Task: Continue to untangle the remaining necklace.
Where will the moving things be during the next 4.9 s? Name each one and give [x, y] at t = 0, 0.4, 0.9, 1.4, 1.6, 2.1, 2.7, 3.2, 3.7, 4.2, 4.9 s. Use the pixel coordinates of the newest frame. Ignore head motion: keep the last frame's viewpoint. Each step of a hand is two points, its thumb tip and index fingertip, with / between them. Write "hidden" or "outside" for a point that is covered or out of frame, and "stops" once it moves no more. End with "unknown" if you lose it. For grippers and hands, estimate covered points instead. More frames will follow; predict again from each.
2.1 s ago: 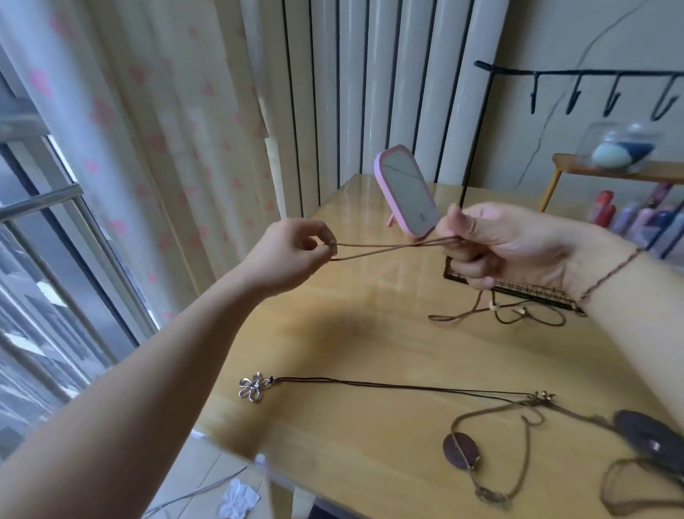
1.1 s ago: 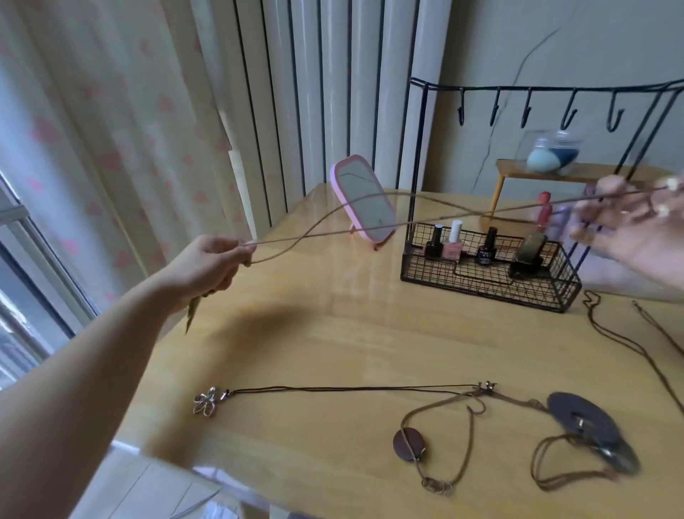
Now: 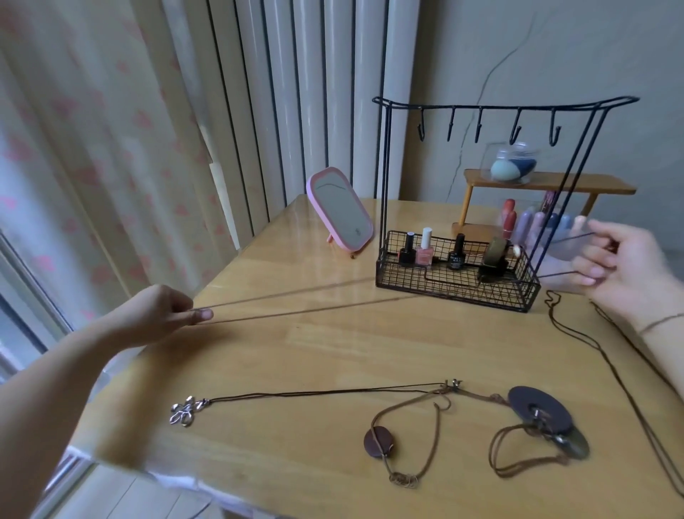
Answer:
brown cord necklace with feather pendant: [374, 291] [342, 333] [277, 332] [291, 330] [258, 337] stops
black cord necklace with silver flower pendant: [310, 393] [310, 393] [310, 393] [310, 393] [310, 393] [254, 403] [374, 385] [413, 387] [392, 388] [398, 384] [403, 356]
brown cord necklace with disc pendants: [476, 401] [476, 401] [476, 401] [476, 401] [476, 401] [450, 376] [475, 365] [459, 350] [494, 329] [434, 341] [420, 340]
left hand: [219, 313]/[166, 321] [194, 314]/[174, 331] [221, 317]/[212, 331] [247, 334]/[232, 324] [369, 377]/[380, 360] [426, 372]/[430, 372] [389, 313]/[382, 322] [448, 339]/[452, 362] [426, 334]/[426, 352] [425, 316]/[434, 329] [428, 309]/[432, 303]
right hand: [589, 225]/[610, 245] [378, 139]/[386, 156] [281, 245]/[279, 239] [395, 352]/[387, 350] [462, 385]/[462, 373] [457, 367]/[466, 371] [478, 350]/[478, 353] [464, 344]/[472, 345] unknown

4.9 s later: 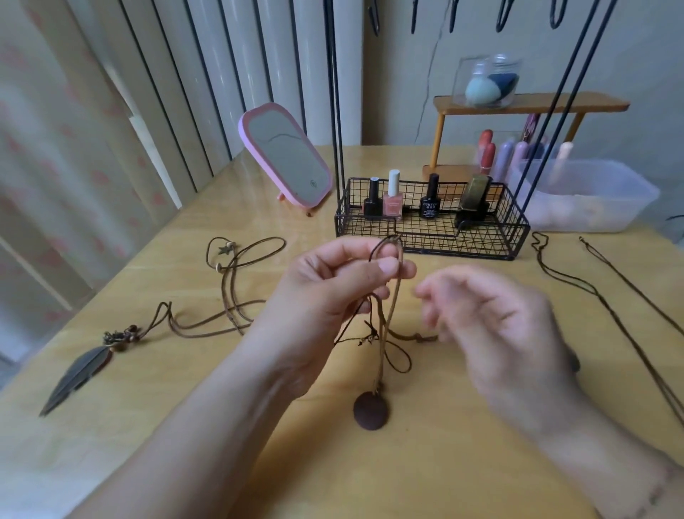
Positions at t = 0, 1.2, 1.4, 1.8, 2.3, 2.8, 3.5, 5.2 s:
black cord necklace with silver flower pendant: [369, 340] [342, 337] [332, 333] [329, 327] [339, 346] [345, 356] [438, 402] [427, 407]
brown cord necklace with disc pendants: [390, 316] [397, 290] [404, 279] [396, 285] [394, 293] [399, 307] [400, 338] outside
left hand: [398, 272]/[403, 262] [368, 251]/[400, 205] [369, 260]/[379, 190] [345, 243]/[368, 202] [386, 323]/[392, 208] [404, 334]/[387, 224] [441, 405]/[427, 200] [619, 256]/[627, 303]
right hand: [433, 284]/[415, 291] [395, 344]/[395, 318] [430, 313]/[440, 343] [455, 335]/[414, 377] [426, 322]/[423, 354] [419, 334]/[426, 365] [394, 316]/[398, 364] unknown

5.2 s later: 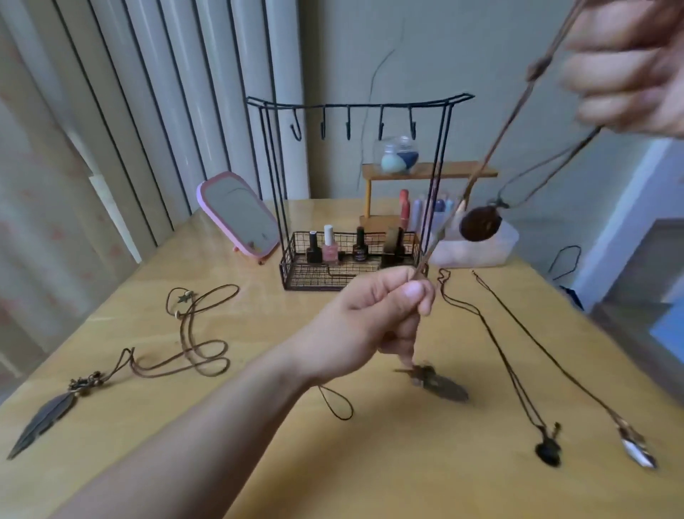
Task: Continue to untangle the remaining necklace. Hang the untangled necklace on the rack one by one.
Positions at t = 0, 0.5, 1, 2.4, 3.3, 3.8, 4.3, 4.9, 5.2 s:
black cord necklace with silver flower pendant: [335, 401] [288, 373] [288, 373] [259, 281] [293, 162] [287, 181] [295, 176] [295, 188] [296, 180]
brown cord necklace with disc pendants: [465, 198] [456, 310] [475, 378] [440, 333] stops
left hand: [424, 290]/[427, 316] [459, 383]/[461, 402] [385, 394]/[357, 383] [221, 332]/[222, 352] [309, 248]/[307, 251] [303, 256]/[303, 259] [292, 248]/[303, 240] [286, 275]/[306, 280] [296, 235]/[306, 230]

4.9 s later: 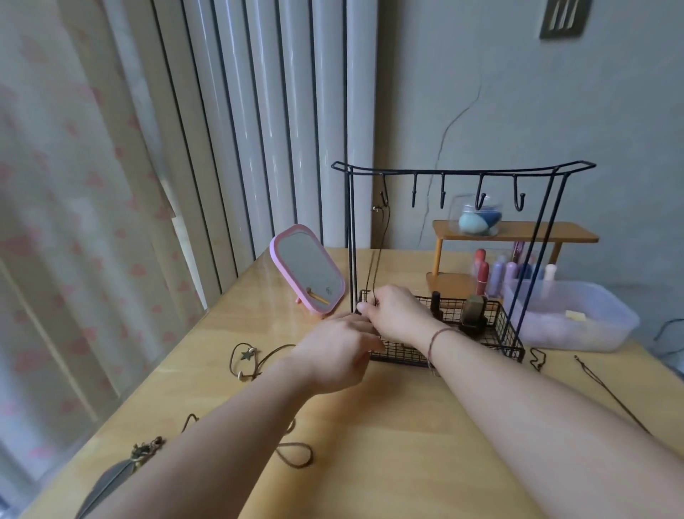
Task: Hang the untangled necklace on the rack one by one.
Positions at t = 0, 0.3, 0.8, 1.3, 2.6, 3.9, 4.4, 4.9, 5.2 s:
brown cord necklace with feather pendant: [195, 417] [195, 417] [195, 417] [195, 417] [260, 402] [396, 291] [431, 225] [414, 306] [433, 365]
left hand: [358, 349]/[376, 354] [373, 308]/[383, 300] [396, 308]/[388, 315] [348, 363]/[370, 334] [231, 399]/[225, 406] [424, 169]/[410, 208] [403, 196]/[386, 231] [409, 301]/[405, 316] [429, 269]/[444, 295]
right hand: [359, 301]/[371, 320] [373, 317]/[364, 326] [395, 315]/[389, 327] [395, 319]/[388, 320] [310, 392]/[324, 413] [453, 191]/[441, 221] [434, 237]/[435, 269] [382, 366]/[397, 393] [403, 388]/[411, 435]

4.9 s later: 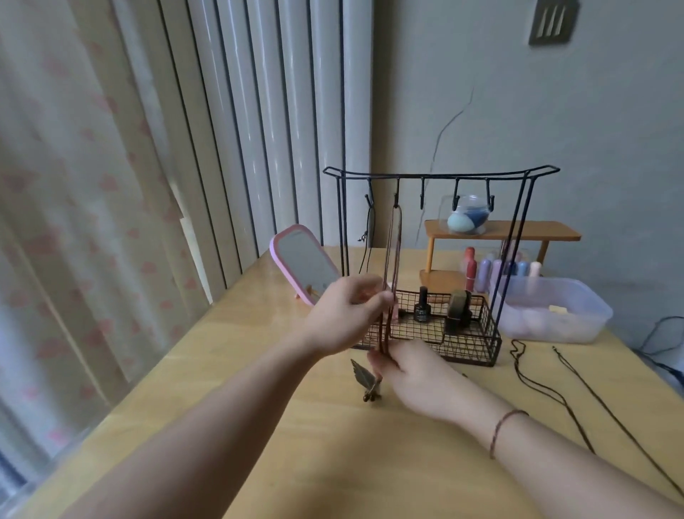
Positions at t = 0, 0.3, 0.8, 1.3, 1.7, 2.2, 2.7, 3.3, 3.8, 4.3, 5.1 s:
brown cord necklace with feather pendant: [389, 294] [398, 342] [400, 264] [397, 237] [397, 258] [392, 267] [391, 272] [398, 275] stops
brown cord necklace with disc pendants: [501, 419] [501, 419] [501, 419] [501, 419] [501, 419] [501, 419] [501, 419] [528, 469] [490, 398] [442, 367] [440, 205]
left hand: [389, 292]/[385, 305] [405, 263]/[415, 285] [425, 186]/[429, 213] [400, 240]/[401, 264] [398, 265]/[400, 290] [393, 278]/[396, 295] [395, 303]/[384, 312] [477, 505]/[478, 507] [438, 411]/[418, 428] [412, 418]/[425, 398] [428, 188]/[421, 194]
right hand: [365, 350]/[379, 374] [379, 366]/[386, 407] [393, 268]/[391, 282] [395, 276]/[387, 286] [380, 313]/[377, 323] [391, 315]/[398, 311] [441, 283]/[438, 285] outside [521, 383]/[518, 401] [442, 337]/[453, 361] [453, 201]/[456, 233]

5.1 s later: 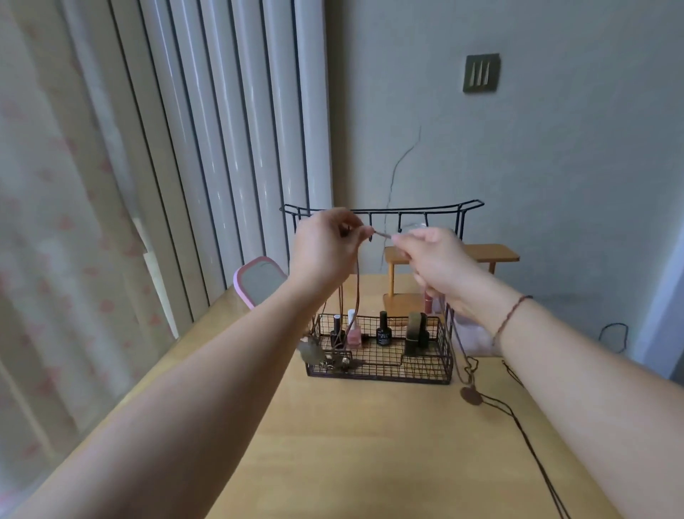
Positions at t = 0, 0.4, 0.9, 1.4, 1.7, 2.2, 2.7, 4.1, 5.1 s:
brown cord necklace with disc pendants: [385, 238] [379, 254] [371, 309] [374, 323] [374, 313] [374, 289] [375, 297] [377, 311] [377, 311]
dark cord necklace with guitar pendant: [529, 444] [529, 444] [529, 444] [529, 444] [529, 444] [529, 444] hidden outside [448, 501]
left hand: [372, 224]/[367, 229] [360, 228]/[360, 231] [359, 322]/[366, 312] [356, 382]/[379, 374] [361, 368]/[387, 343] [362, 317]/[384, 304] [346, 339]/[367, 327] [489, 418]/[500, 453] [413, 304]/[425, 332]
right hand: [394, 234]/[400, 262] [385, 258]/[385, 282] [364, 322]/[358, 339] [362, 376]/[365, 384] [380, 354]/[385, 365] [371, 340]/[368, 341] [369, 348]/[377, 346] [510, 411]/[499, 413] [448, 316]/[430, 336]

